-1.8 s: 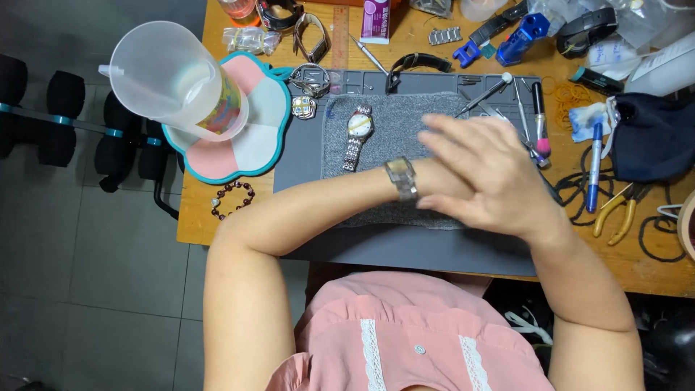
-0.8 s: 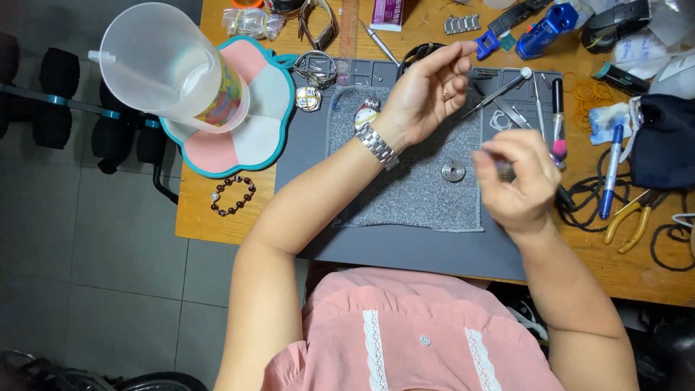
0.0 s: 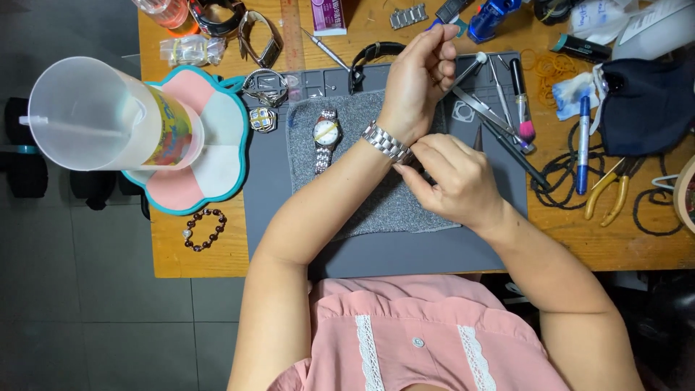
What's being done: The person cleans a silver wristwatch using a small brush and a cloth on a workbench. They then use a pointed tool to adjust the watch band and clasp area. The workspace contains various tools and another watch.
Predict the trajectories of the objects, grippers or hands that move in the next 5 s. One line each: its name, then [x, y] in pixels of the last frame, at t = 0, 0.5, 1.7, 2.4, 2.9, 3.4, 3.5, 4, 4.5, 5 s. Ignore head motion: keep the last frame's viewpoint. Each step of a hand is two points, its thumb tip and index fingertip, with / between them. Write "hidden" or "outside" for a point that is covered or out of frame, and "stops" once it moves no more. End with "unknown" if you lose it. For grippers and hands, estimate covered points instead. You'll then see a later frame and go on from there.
silver watch with rectangular gold dial: [387, 142] [373, 130] [435, 139] [374, 146] [384, 153] [382, 155] [382, 152] [386, 158] stops
left hand: [436, 30]/[455, 30] [430, 8]/[446, 6] [396, 169]/[427, 121] [368, 141]/[361, 94] [371, 145]/[377, 130] [370, 183]/[388, 157] [367, 182]/[385, 153] [384, 198]/[403, 169] [388, 225]/[407, 180] [390, 227]/[413, 180]
right hand: [401, 160]/[413, 155] [411, 157]/[420, 142] [426, 155]/[442, 156] [385, 181]/[387, 191] [395, 190]/[405, 195] [399, 197]/[395, 183] [393, 194]/[389, 178] [413, 211]/[410, 202] [658, 135]/[659, 126] [618, 129]/[619, 118]

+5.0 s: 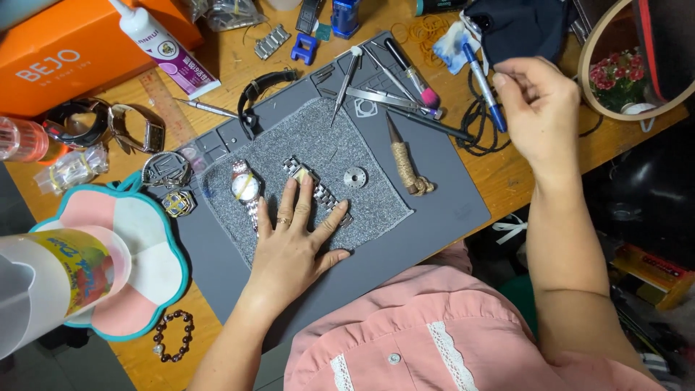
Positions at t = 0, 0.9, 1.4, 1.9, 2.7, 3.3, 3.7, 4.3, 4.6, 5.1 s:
small brush with pink bristles and black handle: [412, 72] [313, 171] [354, 113] [336, 145] [319, 164] [299, 181] [304, 182] [325, 163] [326, 168] [325, 179]
left hand: [348, 253]/[346, 202] [331, 254]/[321, 199] [330, 250]/[323, 202] [327, 248]/[322, 200] [324, 251]/[318, 207] [327, 253]/[322, 209] [326, 251]/[323, 211] [319, 240]/[320, 209] [289, 192]/[292, 185] [295, 187]/[297, 180]
right hand: [496, 77]/[491, 67] [309, 185]/[304, 173] [341, 118]/[340, 116] [329, 152]/[332, 145] [304, 168]/[307, 159] [296, 192]/[309, 189] [295, 186]/[309, 185] [315, 175]/[336, 170] [320, 174]/[318, 164] [309, 189]/[326, 188]

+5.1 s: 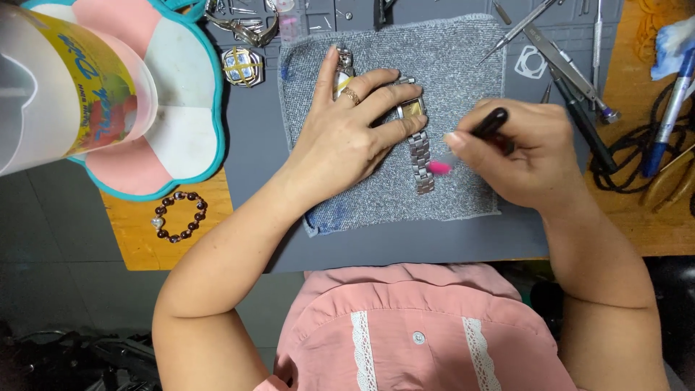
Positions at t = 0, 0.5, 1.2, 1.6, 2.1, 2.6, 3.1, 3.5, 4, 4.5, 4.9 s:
small brush with pink bristles and black handle: [468, 142] [457, 138] [442, 160] [445, 157] [442, 180] [443, 183] [448, 165] [453, 169] stops
black pen-shaped pointed tool: [583, 122] [583, 122] [583, 122] [583, 122] [583, 122] [583, 122] [583, 122] [583, 122] [583, 122] [574, 99] [623, 186]
left hand: [411, 127]/[421, 120] [411, 130]/[422, 119] [412, 152]/[399, 166] [416, 154]/[402, 165] [420, 178]/[411, 160] [418, 179]/[409, 160] [420, 169]/[426, 157] [413, 146]/[425, 143] [429, 168]/[430, 158] [406, 217]/[440, 172] [403, 218]/[432, 175]
right hand: [443, 145]/[464, 156] [437, 153]/[458, 166] [438, 146]/[458, 157] [435, 146]/[451, 154] [425, 187]/[436, 180] [430, 178]/[447, 181] [434, 169]/[476, 169] [495, 127]/[499, 122] outside [575, 109]/[591, 103] [610, 135]/[593, 120]

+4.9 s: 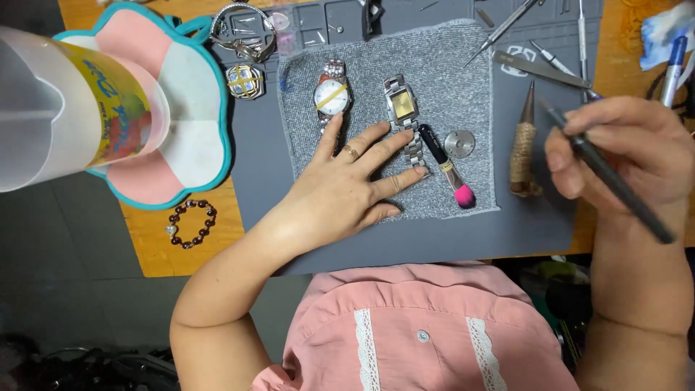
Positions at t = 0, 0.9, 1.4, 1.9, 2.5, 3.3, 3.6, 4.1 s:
black pen-shaped pointed tool: [606, 174] [490, 154] [495, 158] [485, 135] [489, 140] [481, 127] [491, 116] [490, 122]
left hand: [397, 216]/[421, 173] [393, 216]/[419, 164] [395, 217]/[420, 166] [405, 218]/[407, 166] [406, 213]/[408, 161] [394, 198]/[412, 152] [394, 199]/[414, 152] [394, 207]/[417, 159]
right hand: [586, 125]/[569, 112] [432, 149]/[429, 146] [436, 157]/[430, 151] [432, 139]/[428, 132] [438, 140]/[432, 135] [430, 128]/[426, 123] [435, 125]/[430, 125] [435, 138]/[434, 137]

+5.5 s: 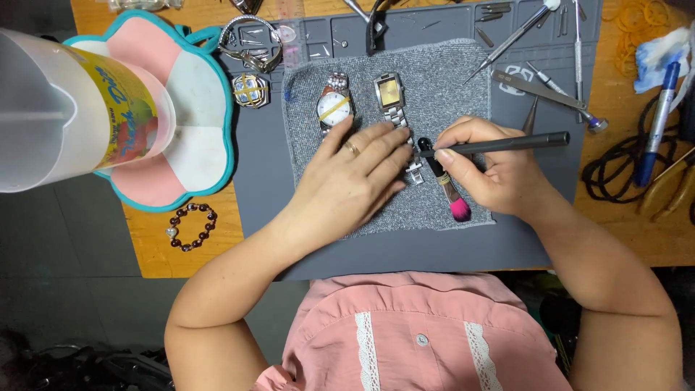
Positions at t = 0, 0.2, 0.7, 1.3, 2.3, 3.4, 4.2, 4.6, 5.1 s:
black pen-shaped pointed tool: [495, 146] [491, 142] [504, 123] [499, 115] [498, 113] [500, 117] stops
left hand: [400, 173]/[405, 136] [395, 209]/[411, 162] [401, 216]/[416, 158] [398, 207]/[418, 157] unknown
right hand: [440, 151]/[440, 149] [437, 153]/[435, 152] [450, 135]/[447, 139] [446, 125]/[445, 129] [446, 123]/[444, 129] [449, 132]/[444, 133] stops

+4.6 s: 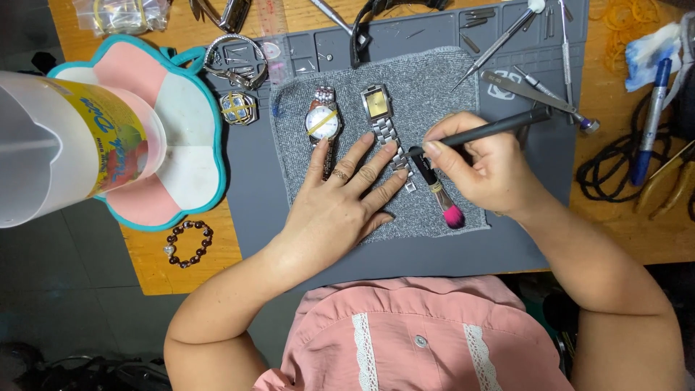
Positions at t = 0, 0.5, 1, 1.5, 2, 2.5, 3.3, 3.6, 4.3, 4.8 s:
silver watch with rectangular gold dial: [387, 136] [387, 136] [387, 136] [387, 136] [387, 136] [387, 136] [387, 136] [386, 138] [404, 195] [403, 196]
black pen-shaped pointed tool: [480, 131] [483, 129] [485, 127] [481, 128] [476, 133] [485, 132] [471, 166] [436, 157] [445, 167] [433, 201]
left hand: [388, 215]/[407, 170] [389, 216]/[407, 170] [390, 217]/[406, 170] [389, 217]/[406, 170] [387, 220]/[407, 172] [390, 230]/[412, 184] [375, 160]/[383, 152] [376, 107]/[376, 82] [383, 202]/[393, 202] [389, 173]/[394, 168]
right hand: [433, 144]/[430, 142] [433, 145]/[429, 142] [432, 145]/[428, 142] [430, 142]/[428, 140] [424, 149]/[422, 148] [432, 153]/[428, 151] [429, 186]/[427, 184] [437, 187]/[445, 192] [449, 186]/[429, 212] [424, 215]/[403, 216]

